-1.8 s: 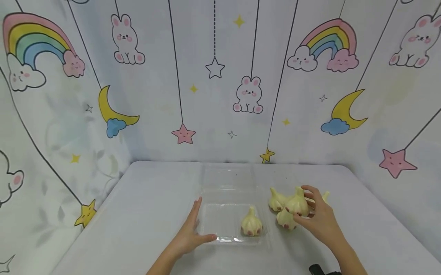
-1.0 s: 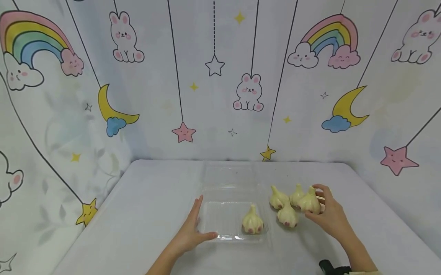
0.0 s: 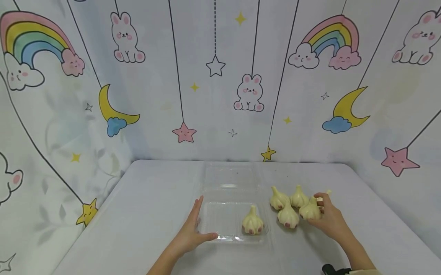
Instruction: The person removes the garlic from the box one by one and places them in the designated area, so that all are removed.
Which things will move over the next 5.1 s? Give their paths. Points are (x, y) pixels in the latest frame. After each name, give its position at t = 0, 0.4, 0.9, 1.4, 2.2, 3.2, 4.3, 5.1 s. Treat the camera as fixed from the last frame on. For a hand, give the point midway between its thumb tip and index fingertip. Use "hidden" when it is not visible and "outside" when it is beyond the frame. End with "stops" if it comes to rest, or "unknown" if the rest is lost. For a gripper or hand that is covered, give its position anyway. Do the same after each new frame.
right hand: (313, 209) (309, 210) (307, 211) (307, 211) (309, 211) (306, 201) (277, 203) (257, 208)

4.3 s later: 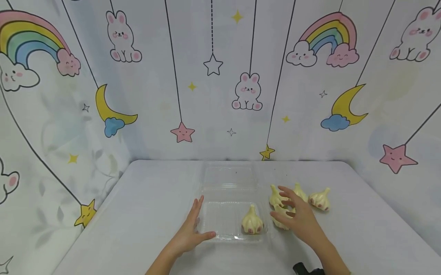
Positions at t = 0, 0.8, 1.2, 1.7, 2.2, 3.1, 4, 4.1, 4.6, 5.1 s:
garlic bulb: (252, 222) (252, 222) (252, 222) (250, 218) (246, 216) (243, 215) (259, 203) (260, 202) (274, 199) (290, 198)
right hand: (276, 201) (257, 207) (250, 213) (243, 214) (244, 214) (241, 212) (257, 200) (260, 200) (275, 197) (291, 194)

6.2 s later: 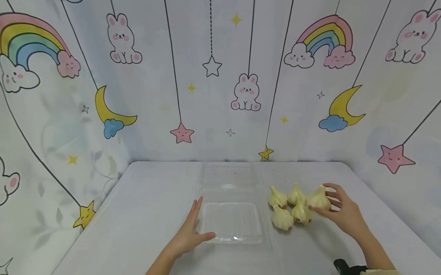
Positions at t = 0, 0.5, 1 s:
garlic bulb: (319, 200) (324, 203) (325, 208)
right hand: (321, 196) (326, 200) (327, 206)

